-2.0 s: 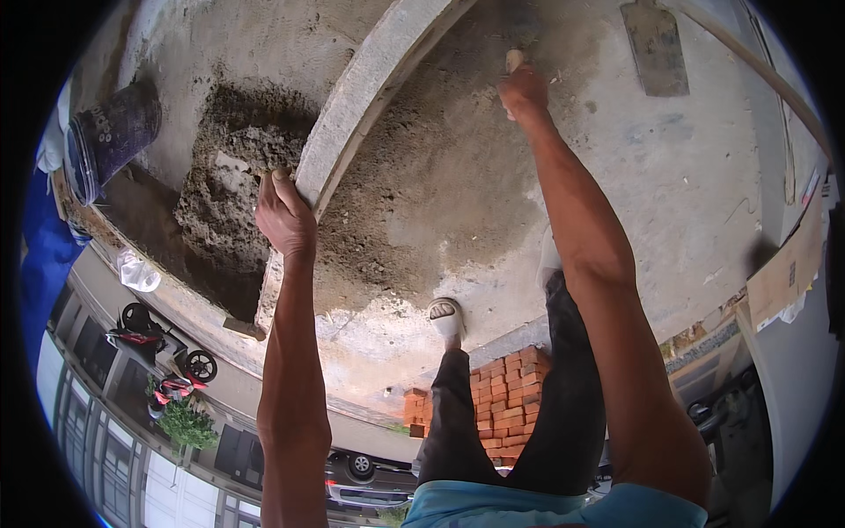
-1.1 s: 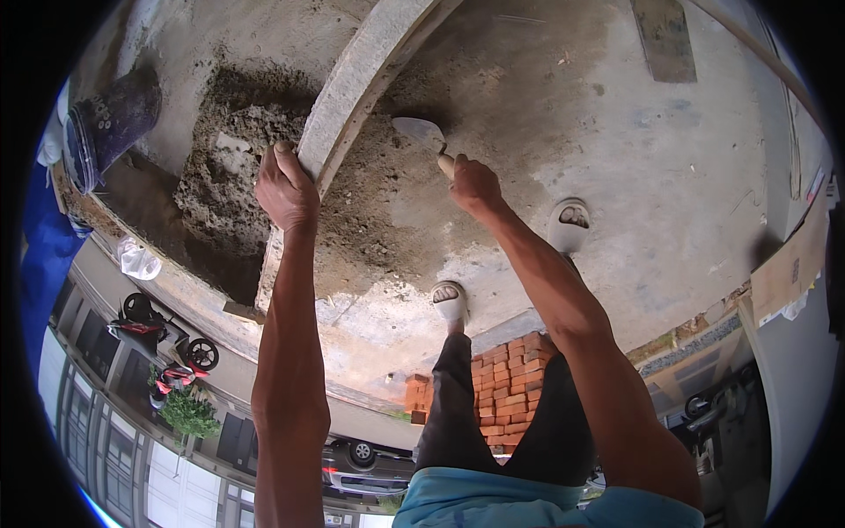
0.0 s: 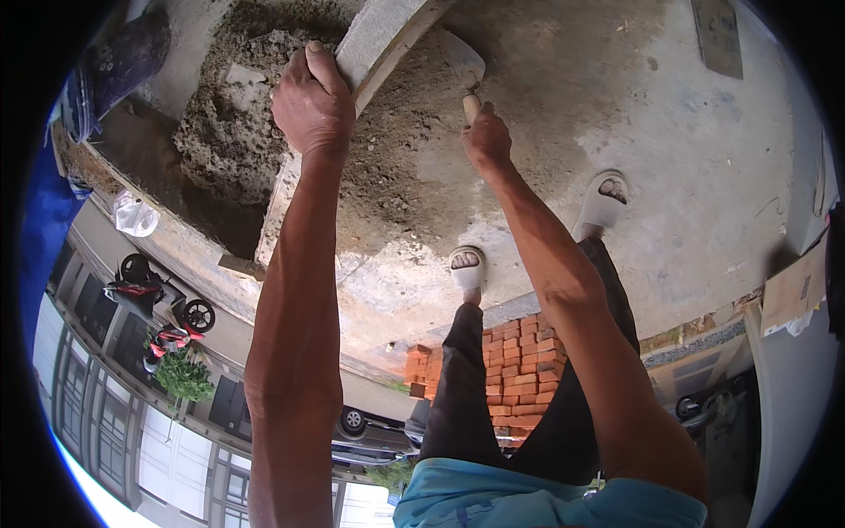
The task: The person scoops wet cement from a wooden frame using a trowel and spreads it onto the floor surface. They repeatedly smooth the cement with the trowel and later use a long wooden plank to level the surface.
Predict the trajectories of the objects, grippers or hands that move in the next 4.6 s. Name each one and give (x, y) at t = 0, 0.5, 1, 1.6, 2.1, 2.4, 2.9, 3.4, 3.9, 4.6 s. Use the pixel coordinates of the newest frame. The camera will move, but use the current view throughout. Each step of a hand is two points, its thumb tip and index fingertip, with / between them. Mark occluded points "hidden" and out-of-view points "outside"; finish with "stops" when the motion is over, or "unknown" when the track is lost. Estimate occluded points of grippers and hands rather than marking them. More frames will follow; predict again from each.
metal trowel with wooden handle: (466, 73) (499, 69) (527, 104) (569, 78) (516, 88) (567, 68) (573, 63) (516, 84) (494, 98) (578, 68)
right hand: (470, 123)/(483, 114) (487, 124)/(499, 119) (509, 151)/(520, 147) (534, 126)/(546, 123) (524, 136)/(537, 129) (542, 121)/(554, 118) (538, 115)/(552, 111) (527, 137)/(540, 126) (523, 146)/(529, 134) (545, 119)/(561, 115)

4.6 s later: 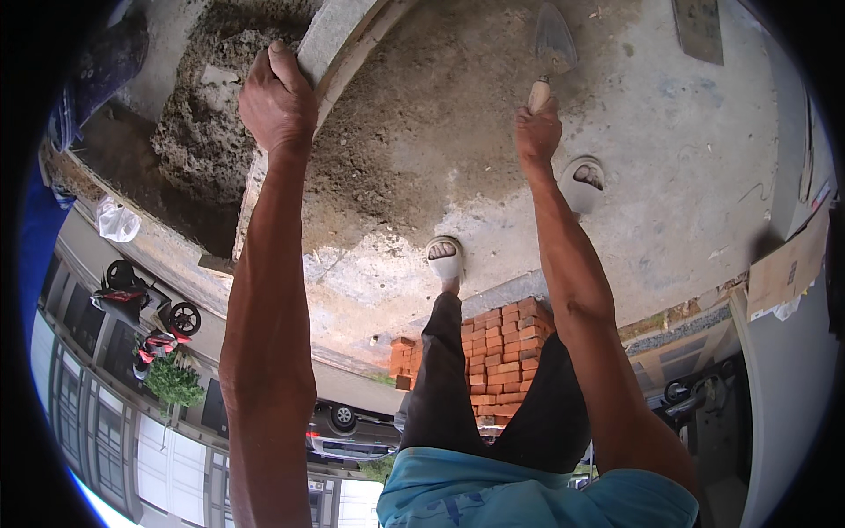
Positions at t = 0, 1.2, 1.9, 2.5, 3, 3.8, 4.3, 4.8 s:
metal trowel with wooden handle: (552, 55) (516, 44) (494, 74) (499, 66) (483, 91) (454, 90) (471, 79) (471, 68)
right hand: (519, 107)/(535, 103) (516, 101)/(529, 95) (508, 125)/(518, 113) (518, 120)/(528, 108) (499, 142)/(510, 134) (469, 138)/(483, 129) (480, 132)/(495, 123) (482, 124)/(498, 114)

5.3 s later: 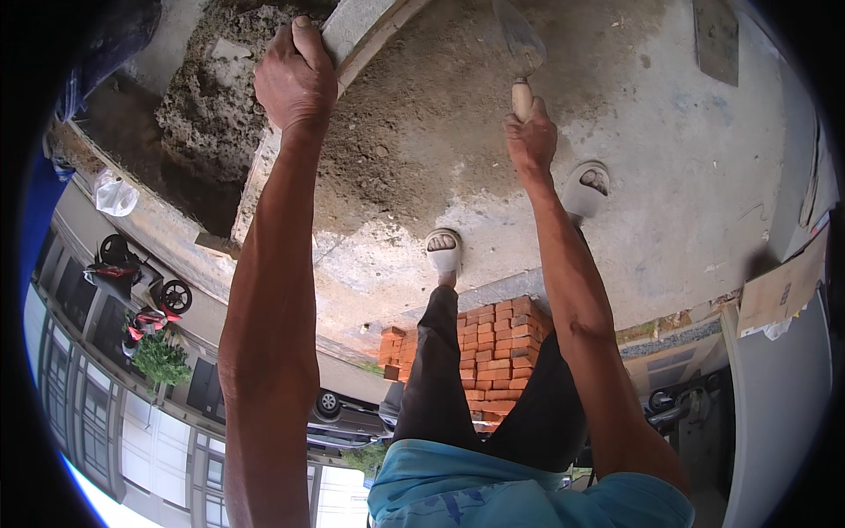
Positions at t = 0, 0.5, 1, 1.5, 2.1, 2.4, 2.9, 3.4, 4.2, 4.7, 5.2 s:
metal trowel with wooden handle: (522, 53) (540, 53) (474, 145) (635, 91) (557, 108) (642, 81) (517, 119) (579, 225) (743, 242) (701, 324) (713, 357)
left hand: (303, 19)/(309, 41) (300, 17)/(310, 44) (300, 22)/(306, 50) (290, 18)/(298, 42) (283, 29)/(293, 43) (285, 29)/(290, 45) (297, 29)/(302, 51) (292, 37)/(289, 45) (342, 344)/(349, 345) (351, 347)/(353, 336) (332, 343)/(332, 331)
right hand: (505, 106)/(522, 97) (511, 115)/(525, 111) (500, 200)/(510, 186) (609, 131)/(617, 133) (581, 154)/(585, 147) (614, 117)/(618, 119) (528, 189)/(536, 184) (566, 312)/(564, 307) (702, 294)/(698, 290) (667, 332)/(652, 343) (664, 305)/(655, 315)

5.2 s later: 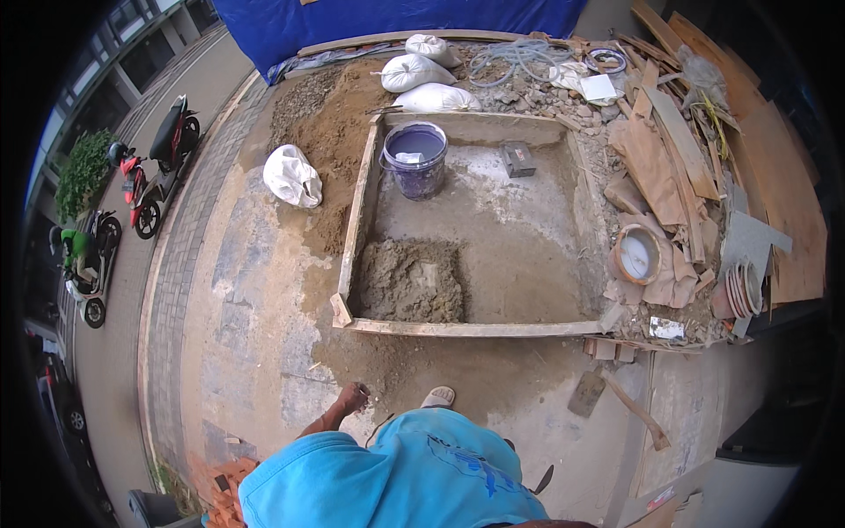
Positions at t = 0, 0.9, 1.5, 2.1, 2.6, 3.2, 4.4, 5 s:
metal trowel with wooden handle: (544, 482) (561, 382) (558, 386) (540, 374) (501, 353) (527, 374) (548, 451) (548, 433)
left hand: (365, 398)/(368, 395) (373, 449)/(376, 451) (389, 472)/(391, 472) (367, 423)/(368, 423) (353, 284)/(359, 285) (385, 372)/(382, 370) (354, 383)/(355, 381) (350, 393)/(351, 391)
right hand: (519, 450)/(514, 459) (524, 391)/(528, 397) (558, 405)/(560, 406) (548, 405)/(549, 405) (509, 396)/(512, 380) (527, 415)/(537, 408) (527, 476)/(533, 478) (538, 461)/(543, 464)

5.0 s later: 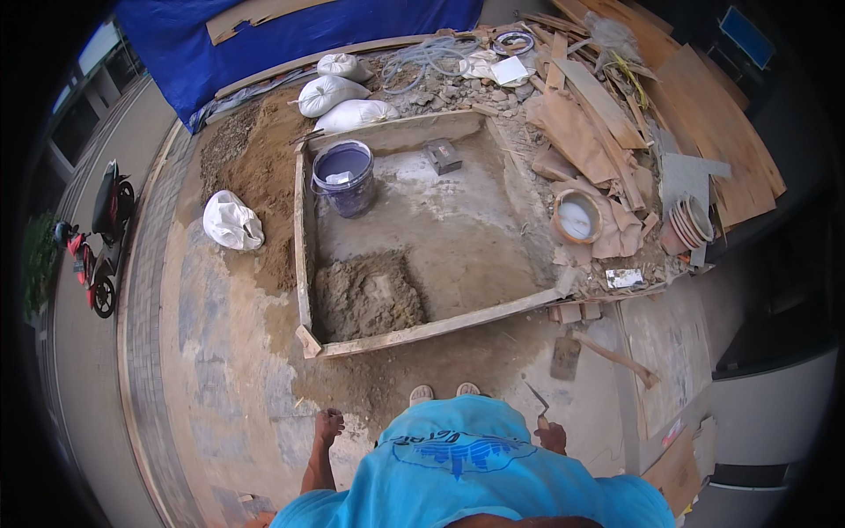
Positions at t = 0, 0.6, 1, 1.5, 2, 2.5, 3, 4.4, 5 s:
metal trowel with wooden handle: (539, 403) (535, 422) (527, 425) (529, 417) (525, 358) (496, 318) (494, 312) (464, 352) (421, 388)
left hand: (340, 417)/(340, 415) (342, 420)/(342, 419) (341, 418)/(342, 417) (344, 426)/(343, 425) (371, 445)/(371, 443) (390, 477)/(389, 474) (398, 481)/(397, 478) (374, 515)/(374, 512) (346, 524)/(347, 520)
right hand: (538, 431)/(544, 433) (537, 438)/(539, 445) (530, 445)/(534, 450) (531, 436)/(533, 442) (534, 390)/(533, 378) (506, 339)/(506, 324) (501, 336)/(499, 319) (478, 385)/(476, 380) (442, 405)/(444, 404)

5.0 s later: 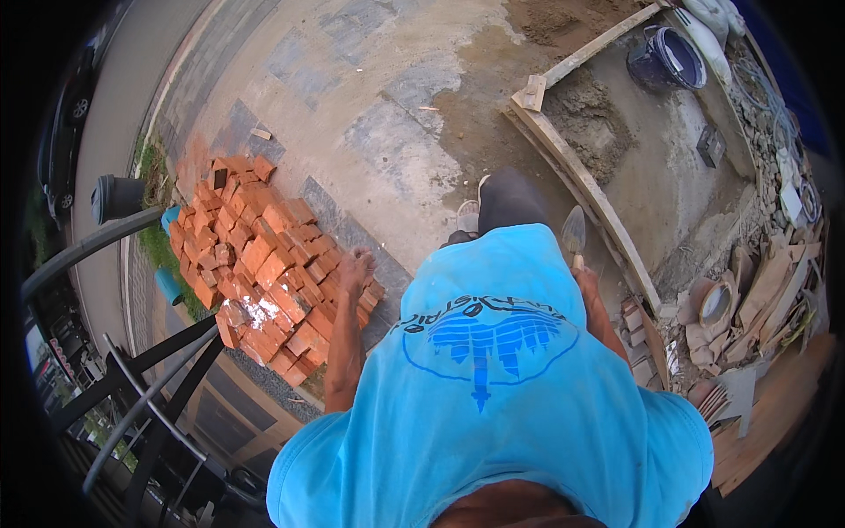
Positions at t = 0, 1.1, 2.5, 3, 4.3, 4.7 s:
metal trowel with wooden handle: (574, 240) outside outside outside outside outside
left hand: (368, 254)/(370, 251) (322, 156)/(323, 154) outside outside outside outside
right hand: (571, 270)/(571, 270) (506, 17)/(516, 19) outside outside outside outside

